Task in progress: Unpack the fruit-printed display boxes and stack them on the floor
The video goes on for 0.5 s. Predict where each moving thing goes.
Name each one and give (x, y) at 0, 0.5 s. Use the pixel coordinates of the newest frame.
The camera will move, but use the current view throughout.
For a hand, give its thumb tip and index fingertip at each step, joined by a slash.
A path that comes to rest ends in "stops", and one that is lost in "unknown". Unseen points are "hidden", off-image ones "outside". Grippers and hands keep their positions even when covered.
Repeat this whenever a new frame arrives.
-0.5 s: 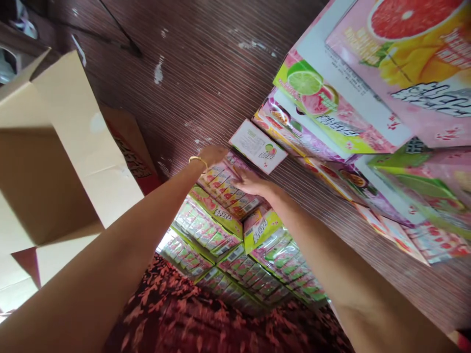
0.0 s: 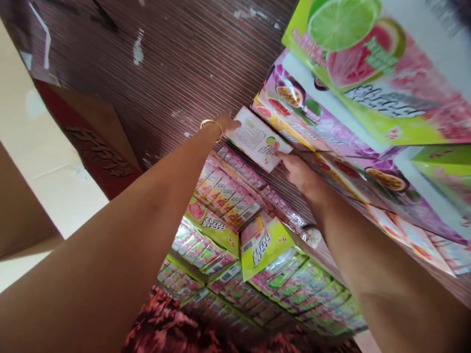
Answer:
green lime-guava display box: (258, 139) (238, 123)
right hand: (273, 152)/(272, 152) (286, 170)/(276, 171)

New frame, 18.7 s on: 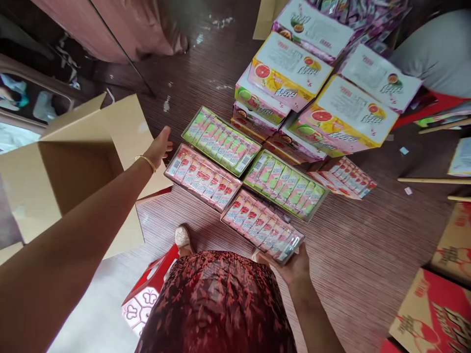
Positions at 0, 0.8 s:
right hand: (300, 239)/(283, 232) (336, 204)/(342, 194)

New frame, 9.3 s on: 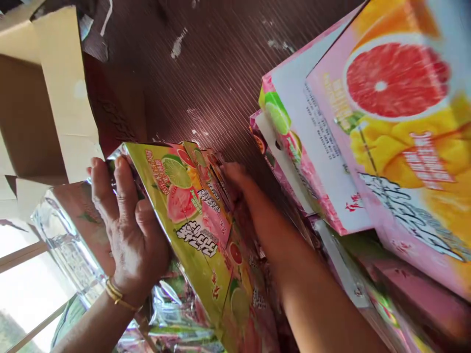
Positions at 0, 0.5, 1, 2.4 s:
green lime-guava display box: (173, 216) (164, 212) (170, 220) (144, 266)
green lime-guava display box: (221, 329) (221, 329) (221, 329) (232, 318)
left hand: (145, 206)/(122, 157) (145, 206)/(124, 156) (150, 202)/(119, 157) (214, 335)/(195, 285)
right hand: (220, 167)/(222, 170) (232, 164)/(233, 167) (254, 200)/(255, 203) outside

